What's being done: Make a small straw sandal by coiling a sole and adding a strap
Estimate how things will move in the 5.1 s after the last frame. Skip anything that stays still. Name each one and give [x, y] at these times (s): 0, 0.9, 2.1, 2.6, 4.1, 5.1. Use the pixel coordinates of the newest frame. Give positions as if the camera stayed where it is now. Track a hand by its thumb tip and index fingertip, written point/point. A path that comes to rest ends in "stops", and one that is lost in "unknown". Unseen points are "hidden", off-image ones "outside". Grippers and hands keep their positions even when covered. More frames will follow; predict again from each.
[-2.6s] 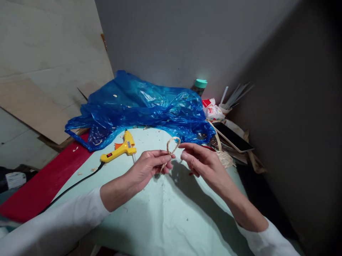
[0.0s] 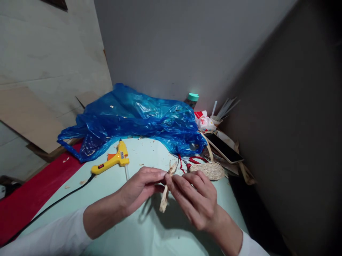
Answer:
braided straw strap: [167, 188] [159, 183] [166, 186] [167, 186] [186, 147] [166, 142]
coiled straw sandal sole: [208, 171] [208, 171] [208, 171] [208, 171] [192, 182] [189, 186]
red-handled scissors: [196, 159] [196, 159] [196, 159] [196, 159] [195, 161] [230, 165]
left hand: [168, 175]/[170, 183] [163, 171]/[162, 173] [173, 178]/[171, 188] unknown
right hand: [179, 193]/[165, 180] [171, 189]/[158, 179] [172, 170]/[175, 178] [176, 168]/[177, 178] [199, 170]/[197, 165] [219, 168]/[222, 158]

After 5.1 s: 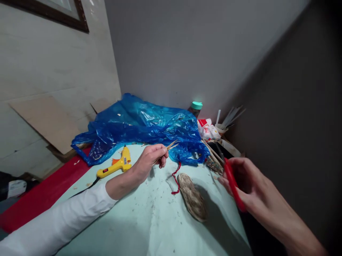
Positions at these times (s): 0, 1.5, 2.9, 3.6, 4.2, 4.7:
braided straw strap: [165, 151] [152, 203] [130, 173] [120, 167] [124, 171] [129, 172]
red-handled scissors: [229, 178] [181, 222] [212, 192] stops
left hand: [168, 150]/[167, 158] [162, 193]/[162, 203] [140, 159]/[142, 161] [131, 153]/[132, 155] [135, 156]/[135, 160] [137, 158]/[138, 161]
right hand: [217, 180]/[221, 170] [174, 216]/[176, 221] [187, 173]/[186, 176] [162, 160]/[158, 163] [148, 213]/[145, 196] outside/[164, 236]

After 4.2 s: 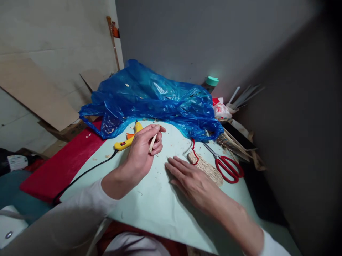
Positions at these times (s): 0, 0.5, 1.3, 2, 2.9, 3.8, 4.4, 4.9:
braided straw strap: [153, 142] [157, 143] [138, 128] [132, 127] [183, 145] [193, 148] [183, 133] [180, 150]
coiled straw sandal sole: [206, 169] [206, 169] [206, 169] [206, 169] [206, 169] [225, 164] [198, 168] [178, 168]
short red string: [194, 153] [194, 153] [194, 153] [194, 153] [194, 153] [205, 157] [225, 146] [225, 146]
left hand: [163, 127]/[165, 131] [164, 129]/[168, 132] [143, 113]/[147, 117] [136, 108]/[141, 113] [194, 134]/[196, 136] [206, 144]/[207, 147] [197, 127]/[195, 128] [184, 139]/[185, 139]
right hand: [174, 180]/[167, 166] [210, 215]/[194, 196] [189, 197]/[176, 182] unknown

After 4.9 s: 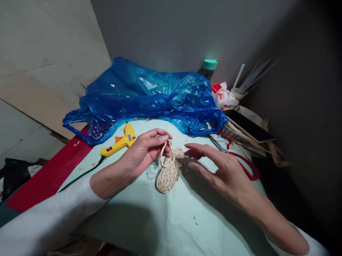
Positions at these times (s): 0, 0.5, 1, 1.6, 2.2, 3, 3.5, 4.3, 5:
braided straw strap: [166, 152] [172, 170] [185, 151] [182, 151] [181, 158] [179, 161] [180, 162] [196, 156] [193, 160]
coiled straw sandal sole: [170, 171] [170, 171] [170, 171] [170, 171] [170, 171] [172, 169] [171, 170] [186, 159] [186, 160]
left hand: [170, 138]/[171, 138] [179, 152]/[181, 150] [177, 154]/[178, 158] [172, 153]/[173, 154] [170, 155]/[172, 156] [163, 158]/[168, 158] [166, 160]/[170, 159] [183, 150]/[184, 150] [180, 156]/[184, 155]
right hand: [191, 164]/[185, 148] [184, 172]/[176, 168] [187, 158]/[186, 161] [189, 161]/[189, 161] [188, 165]/[185, 167] [189, 167]/[185, 170] [187, 166]/[184, 168] [201, 154]/[204, 154] [199, 156]/[203, 156]

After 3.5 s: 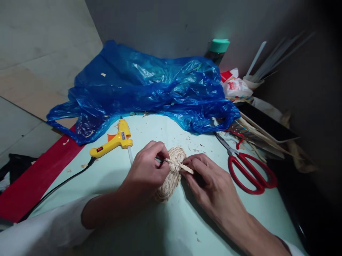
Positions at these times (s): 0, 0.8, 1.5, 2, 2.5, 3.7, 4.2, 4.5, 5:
braided straw strap: [180, 166] [199, 162] [196, 166] [195, 166] [191, 167] [198, 167] [196, 162] [198, 162] [195, 174]
coiled straw sandal sole: [170, 174] [187, 164] [188, 165] [187, 170] [186, 172] [188, 169] [185, 170] [186, 169] [189, 165]
left hand: [163, 163]/[168, 162] [183, 154]/[184, 155] [179, 160]/[184, 162] [178, 162]/[182, 163] [177, 160]/[181, 150] [182, 158]/[183, 155] [179, 153]/[182, 155] [182, 155]/[183, 156] [187, 154]/[182, 153]
right hand: [189, 171]/[184, 174] [207, 159]/[209, 159] [203, 160]/[208, 161] [202, 173]/[202, 165] [202, 176]/[207, 169] [200, 170]/[203, 165] [200, 172]/[202, 166] [200, 172]/[203, 166] [192, 173]/[204, 170]

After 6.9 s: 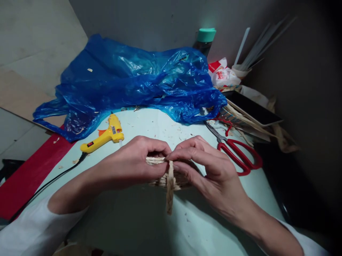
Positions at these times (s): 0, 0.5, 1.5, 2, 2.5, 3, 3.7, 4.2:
braided straw strap: [170, 185] [201, 166] [192, 175] [153, 160] [163, 165] [172, 151] [174, 141] [178, 141]
coiled straw sandal sole: [168, 173] [170, 163] [171, 166] [167, 154] [169, 160] [166, 154] [168, 147] [171, 150]
left hand: [170, 166]/[169, 172] [168, 142]/[173, 143] [179, 158]/[174, 153] [172, 146]/[164, 140] [174, 152]/[172, 151] [168, 144]/[162, 150] [167, 140]/[158, 141] [169, 143]/[161, 145]
right hand: [174, 162]/[167, 161] [183, 148]/[182, 151] [181, 155]/[181, 157] [184, 147]/[177, 140] [183, 148]/[171, 148] [201, 135]/[190, 138] [184, 152]/[182, 156] [187, 150]/[188, 153]

